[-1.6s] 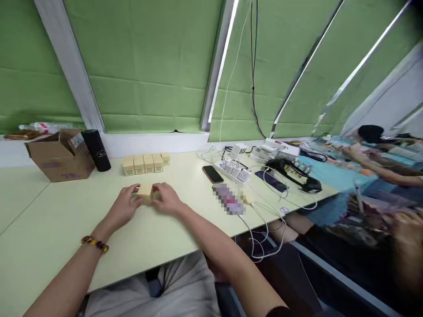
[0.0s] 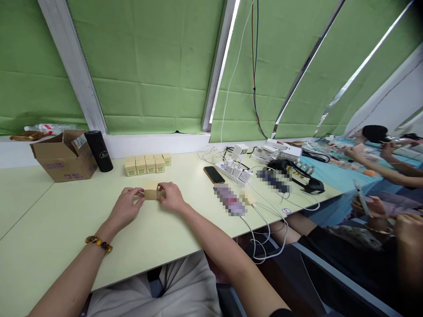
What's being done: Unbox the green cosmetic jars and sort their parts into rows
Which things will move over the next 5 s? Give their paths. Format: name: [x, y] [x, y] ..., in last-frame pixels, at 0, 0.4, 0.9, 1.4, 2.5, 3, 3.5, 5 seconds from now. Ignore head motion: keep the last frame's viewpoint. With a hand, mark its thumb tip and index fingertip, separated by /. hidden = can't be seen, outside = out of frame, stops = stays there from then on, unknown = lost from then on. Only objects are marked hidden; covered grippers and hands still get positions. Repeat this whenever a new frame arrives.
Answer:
left hand: [144, 198]/[144, 192] [148, 199]/[140, 188] [140, 194]/[138, 183] [143, 196]/[140, 188] [145, 197]/[143, 189] [145, 199]/[141, 188] [146, 199]/[148, 188] [142, 198]/[147, 182]
right hand: [160, 197]/[157, 189] [155, 198]/[152, 194] [150, 195]/[151, 184] [147, 197]/[149, 183] [149, 197]/[150, 182] [159, 189]/[157, 180] [164, 188]/[151, 185] [155, 189]/[156, 191]

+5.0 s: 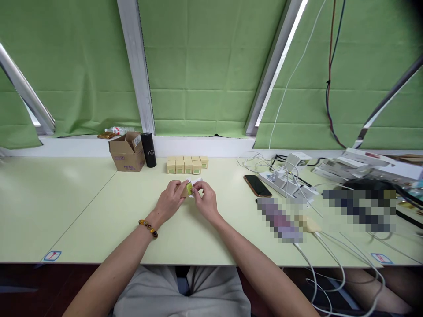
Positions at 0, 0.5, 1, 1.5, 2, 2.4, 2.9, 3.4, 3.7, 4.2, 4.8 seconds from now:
small yellow carton: [183, 188] [180, 184] [174, 179] [183, 183] [190, 181] stops
green cosmetic jar: [189, 188] [199, 184] [199, 190] hidden hidden hidden hidden hidden hidden hidden hidden
left hand: [181, 195]/[188, 180] [176, 190]/[178, 174] [172, 179]/[167, 172] [175, 181]/[179, 176] [185, 192]/[183, 177] [185, 192]/[183, 178] [184, 192]/[183, 179] [184, 192]/[182, 179] [187, 195]/[183, 180] stops
right hand: [194, 188]/[195, 191] [205, 178]/[205, 182] [203, 185]/[201, 187] [190, 188]/[188, 183] [194, 185]/[193, 182] [190, 187]/[191, 182] [189, 188]/[190, 183] [188, 189]/[191, 183] [189, 188]/[191, 184] stops

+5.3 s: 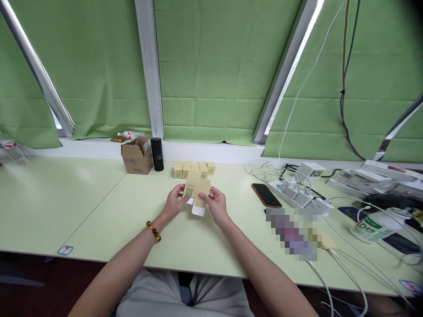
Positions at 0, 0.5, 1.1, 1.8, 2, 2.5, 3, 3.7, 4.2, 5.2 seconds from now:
small yellow carton: [197, 191] [194, 193] [170, 184] [162, 187] stops
green cosmetic jar: hidden hidden [205, 196] [205, 196] [205, 196] [205, 195] [199, 195] [198, 195] [182, 185] [187, 190]
clear plastic holder: hidden hidden [206, 199] [206, 199] [206, 199] [205, 200] [199, 199] [202, 197] [208, 190] [227, 183]
left hand: [191, 194]/[190, 187] [179, 192]/[183, 194] [165, 185]/[161, 183] [157, 188]/[153, 184] [156, 186]/[153, 183] [171, 184]/[171, 179] [196, 194]/[198, 189] [196, 193]/[196, 195] [180, 180]/[179, 182] [186, 184]/[183, 187]
right hand: [201, 192]/[203, 190] [207, 193]/[206, 183] [216, 190]/[216, 184] [215, 190]/[215, 187] [215, 190]/[214, 187] [207, 201]/[207, 190] [199, 202]/[199, 192] [196, 203]/[196, 191] [208, 192]/[211, 184] [230, 181]/[232, 178]

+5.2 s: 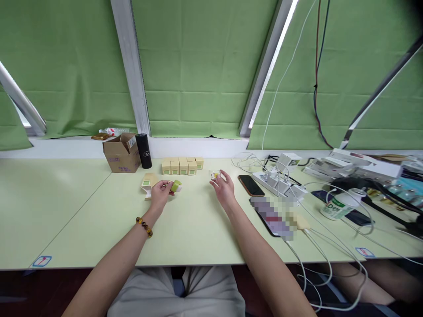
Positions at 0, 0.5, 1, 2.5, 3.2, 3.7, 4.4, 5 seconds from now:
green cosmetic jar: [175, 187] [175, 186] [175, 187] [187, 190] [185, 189] [185, 188] [183, 190] [183, 191]
clear plastic holder: [215, 177] [217, 185] stops
white jar cap: [179, 188] [179, 188] [179, 188] [191, 192] [189, 192] stops
left hand: [174, 181]/[172, 184] [174, 181]/[172, 184] [174, 181]/[171, 184] [187, 194]/[184, 182] [185, 193]/[184, 182] [186, 191]/[186, 184] [185, 192]/[187, 185] [183, 192]/[189, 187]
right hand: [217, 175]/[220, 171] [219, 187]/[219, 179] [220, 188]/[219, 180] [190, 195]/[191, 188] [191, 196]/[188, 188] [191, 194]/[188, 186] [190, 195]/[185, 187] [190, 194]/[184, 186]

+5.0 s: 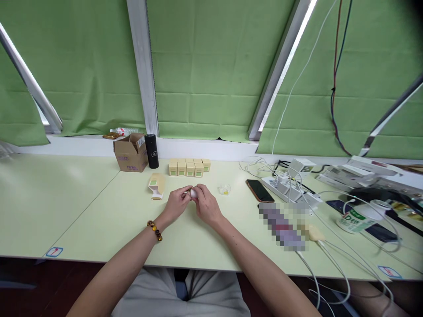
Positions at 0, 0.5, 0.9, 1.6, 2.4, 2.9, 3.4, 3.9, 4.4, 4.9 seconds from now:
white jar cap: [193, 194] [193, 193] [195, 193] [199, 190] [214, 183] [211, 186] [210, 190] hidden hidden hidden
left hand: [189, 194]/[195, 188] [190, 192]/[194, 189] [195, 199]/[195, 187] [193, 195]/[193, 186] [187, 191]/[186, 181] [187, 191]/[186, 181] [187, 191]/[186, 181] [187, 186]/[189, 185] [188, 187]/[195, 201] [191, 196]/[193, 187]
right hand: [196, 196]/[190, 187] [196, 196]/[191, 188] [196, 197]/[194, 189] [201, 192]/[200, 186] [213, 183]/[214, 176] [215, 190]/[210, 180] [217, 195]/[210, 183] [199, 198]/[196, 187] [194, 200]/[194, 187] [198, 198]/[197, 185]

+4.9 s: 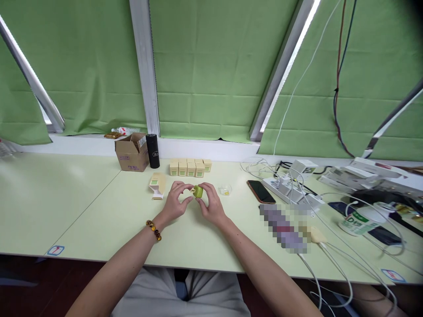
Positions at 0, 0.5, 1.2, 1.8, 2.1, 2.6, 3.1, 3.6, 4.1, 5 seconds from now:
green cosmetic jar: [198, 192] [196, 194] [195, 195] [197, 192] [194, 193] [194, 196] [194, 195] [188, 190] [182, 182] [178, 179]
tiny jar stopper: hidden hidden hidden hidden hidden hidden hidden [197, 199] [201, 190] [197, 192]
left hand: [192, 196]/[194, 187] [191, 193]/[193, 193] [192, 194]/[191, 197] [195, 198]/[193, 184] [194, 198]/[194, 187] [194, 199]/[197, 191] [194, 198]/[196, 190] [187, 194]/[189, 185] [182, 182]/[180, 182] [177, 180]/[176, 184]
right hand: [199, 198]/[198, 185] [197, 200]/[195, 187] [196, 201]/[194, 188] [199, 198]/[198, 183] [199, 199]/[194, 188] [200, 196]/[194, 196] [199, 196]/[195, 197] [199, 198]/[194, 198] [204, 189]/[201, 191] [201, 205]/[197, 207]

